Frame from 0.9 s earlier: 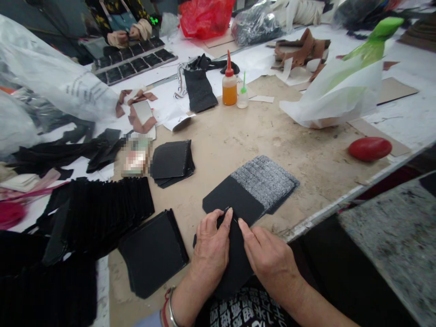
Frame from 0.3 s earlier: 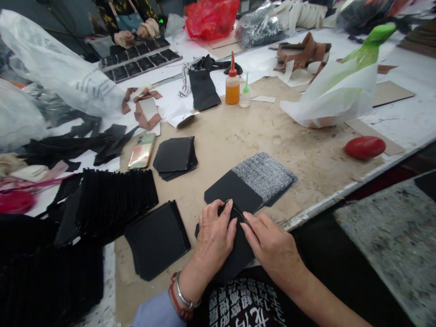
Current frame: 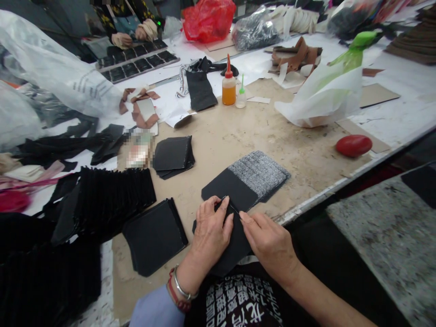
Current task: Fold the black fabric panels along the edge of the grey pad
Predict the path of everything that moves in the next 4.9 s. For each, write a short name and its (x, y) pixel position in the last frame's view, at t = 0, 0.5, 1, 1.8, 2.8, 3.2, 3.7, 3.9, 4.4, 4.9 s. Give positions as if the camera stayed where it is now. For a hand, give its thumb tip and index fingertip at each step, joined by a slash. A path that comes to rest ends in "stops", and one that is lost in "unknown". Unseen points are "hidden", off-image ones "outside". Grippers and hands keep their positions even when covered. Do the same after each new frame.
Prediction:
left hand: (229, 216)/(228, 198) (233, 211)/(229, 197) (239, 216)/(228, 197) (248, 227)/(228, 198) (246, 229)/(228, 198) (248, 227)/(226, 198) (248, 229)/(227, 198) stops
right hand: (245, 221)/(240, 213) (252, 231)/(247, 222) (257, 237)/(252, 227) (260, 243)/(254, 236) (265, 251)/(261, 249) (266, 253)/(262, 254) (262, 256)/(258, 258) (262, 255)/(259, 258) (266, 253)/(260, 250) (271, 255)/(258, 240)

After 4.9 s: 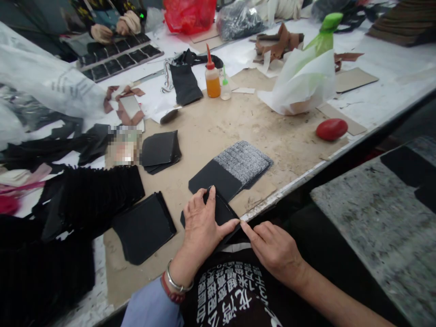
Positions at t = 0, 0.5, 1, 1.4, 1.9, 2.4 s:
left hand: (232, 218)/(213, 188) (231, 217)/(213, 188) (233, 218)/(213, 189) (232, 217)/(213, 189) (237, 226)/(212, 189) (207, 201)/(211, 187)
right hand: (252, 236)/(240, 223) (244, 222)/(229, 210) (244, 220)/(226, 213) (242, 222)/(225, 215) (260, 240)/(235, 228) (231, 208)/(233, 210)

